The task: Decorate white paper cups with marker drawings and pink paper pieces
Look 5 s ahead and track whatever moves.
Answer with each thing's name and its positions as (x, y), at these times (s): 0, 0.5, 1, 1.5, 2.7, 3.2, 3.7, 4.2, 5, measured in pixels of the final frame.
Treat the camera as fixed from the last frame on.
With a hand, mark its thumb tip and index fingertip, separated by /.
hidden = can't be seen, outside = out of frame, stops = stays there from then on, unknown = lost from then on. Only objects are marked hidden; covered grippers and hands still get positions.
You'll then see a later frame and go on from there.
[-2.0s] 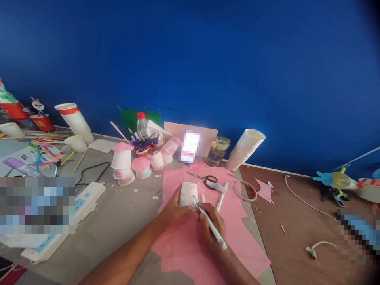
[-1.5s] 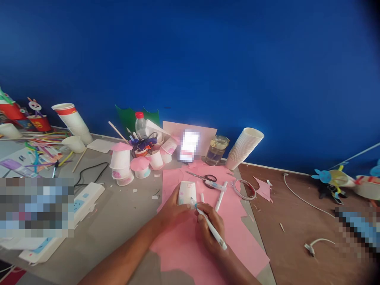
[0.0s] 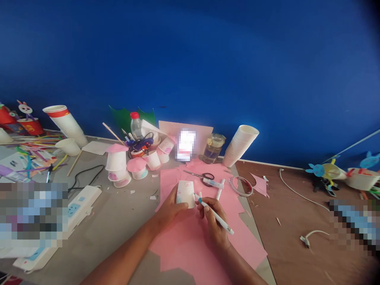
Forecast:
white marker with teal tip: (216, 216) (215, 217) (214, 220) (214, 220) (216, 215) (219, 212) (216, 214) (212, 210) (208, 212)
left hand: (191, 205)/(191, 188) (192, 203)/(191, 187) (190, 204)/(189, 188) (189, 205)/(189, 187) (188, 205)/(188, 186) (188, 204)/(188, 186) (185, 199)/(189, 185) (186, 200)/(186, 180) (186, 201)/(189, 185)
right hand: (207, 205)/(201, 203) (206, 209)/(201, 206) (204, 211)/(200, 207) (205, 210)/(199, 207) (207, 205)/(202, 205) (213, 202)/(209, 194) (209, 202)/(206, 193) (202, 203)/(205, 191) (199, 206)/(202, 192)

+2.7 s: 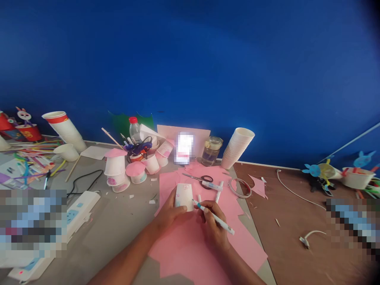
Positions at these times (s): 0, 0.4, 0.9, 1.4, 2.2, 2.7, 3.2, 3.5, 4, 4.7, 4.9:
white paper cup with marker drawings: (184, 196) (185, 197) (186, 195) (186, 195) (186, 195) (179, 189) (182, 193) (189, 196) stops
white marker with teal tip: (215, 218) (218, 214) (215, 216) (211, 213) (208, 215) (204, 218) (206, 217) (207, 217) (203, 219) stops
left hand: (188, 208)/(187, 189) (187, 208)/(187, 189) (184, 203)/(188, 188) (185, 204)/(185, 183) (185, 204)/(188, 188) (173, 189)/(183, 191) (174, 189)/(185, 190) (183, 199)/(187, 185) (188, 206)/(188, 186) (189, 207)/(176, 182) (190, 208)/(177, 182)
right hand: (206, 208)/(201, 208) (212, 205)/(208, 197) (208, 205)/(205, 196) (201, 206)/(203, 194) (198, 209)/(201, 195) (197, 211)/(196, 199) (199, 211)/(199, 197) (199, 210)/(201, 197) (197, 212)/(195, 199) stops

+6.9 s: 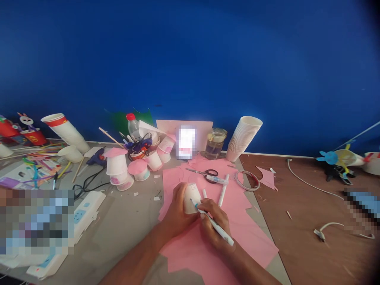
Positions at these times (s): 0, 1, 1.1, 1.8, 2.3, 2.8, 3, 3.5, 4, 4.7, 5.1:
white marker with teal tip: (214, 224) (217, 219) (215, 227) (210, 231) (209, 230) (209, 229) (210, 229) (209, 228) (212, 227) (209, 230) (209, 231)
right hand: (204, 214)/(198, 211) (207, 210)/(204, 200) (204, 215)/(199, 207) (200, 219)/(195, 215) (199, 218)/(194, 215) (200, 218)/(194, 215) (201, 218)/(196, 214) (200, 217)/(195, 214) (203, 217)/(198, 214) (200, 217)/(196, 212) (200, 219)/(193, 215)

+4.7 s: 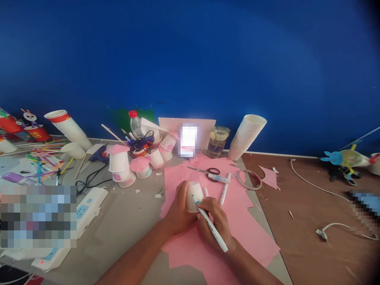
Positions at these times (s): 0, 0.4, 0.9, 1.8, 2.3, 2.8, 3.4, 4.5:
white marker with teal tip: (211, 227) (211, 228) (212, 228) (221, 217) (218, 211) (219, 217) (221, 224) (223, 223)
right hand: (202, 214)/(198, 209) (202, 216)/(195, 212) (202, 215)/(194, 213) (211, 205)/(208, 194) (210, 201)/(210, 188) unknown

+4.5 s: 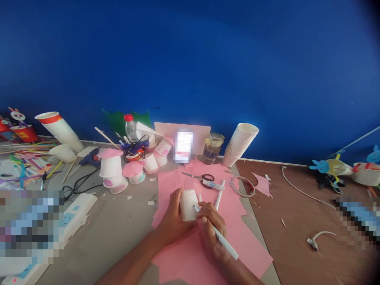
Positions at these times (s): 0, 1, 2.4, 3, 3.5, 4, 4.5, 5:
white paper cup with marker drawings: (189, 205) (190, 205) (189, 202) (177, 190) (161, 177) (177, 165) stops
white marker with teal tip: (216, 233) hidden (216, 219) (216, 219) (217, 205) (201, 210) (198, 214) (202, 213)
left hand: (197, 221)/(185, 189) (197, 221)/(185, 189) (194, 217)/(181, 187) (181, 200)/(168, 180) (169, 192)/(158, 175) (179, 204)/(186, 199) (182, 207)/(189, 206) (182, 202)/(185, 200)

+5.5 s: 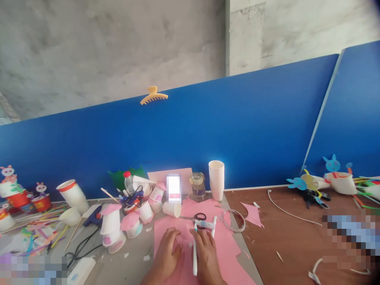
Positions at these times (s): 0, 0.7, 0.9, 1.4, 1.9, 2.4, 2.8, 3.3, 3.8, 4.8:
white marker with teal tip: (195, 252) (198, 245) (200, 247) (198, 248) (196, 248) (201, 243) (202, 243) (201, 233) (203, 232) hidden
pink paper circle: (186, 229) (186, 229) (186, 229) (186, 229) (181, 223) (179, 216) (183, 221) (181, 224) (185, 220) (181, 217)
left hand: (179, 244)/(182, 233) (183, 236)/(187, 225) (184, 231)/(188, 228) (175, 218)/(175, 214) (174, 219)/(173, 215) (171, 218)/(171, 213) (178, 222)/(176, 214) (181, 221)/(181, 225) (182, 220)/(182, 227) (180, 219)/(179, 224)
right hand: (197, 248)/(189, 228) (201, 242)/(193, 226) (200, 241)/(195, 227) (200, 245)/(194, 227) (194, 256)/(193, 226) (197, 246)/(199, 223) (197, 241)/(199, 222) (198, 237)/(197, 216) (205, 237)/(199, 217) unknown

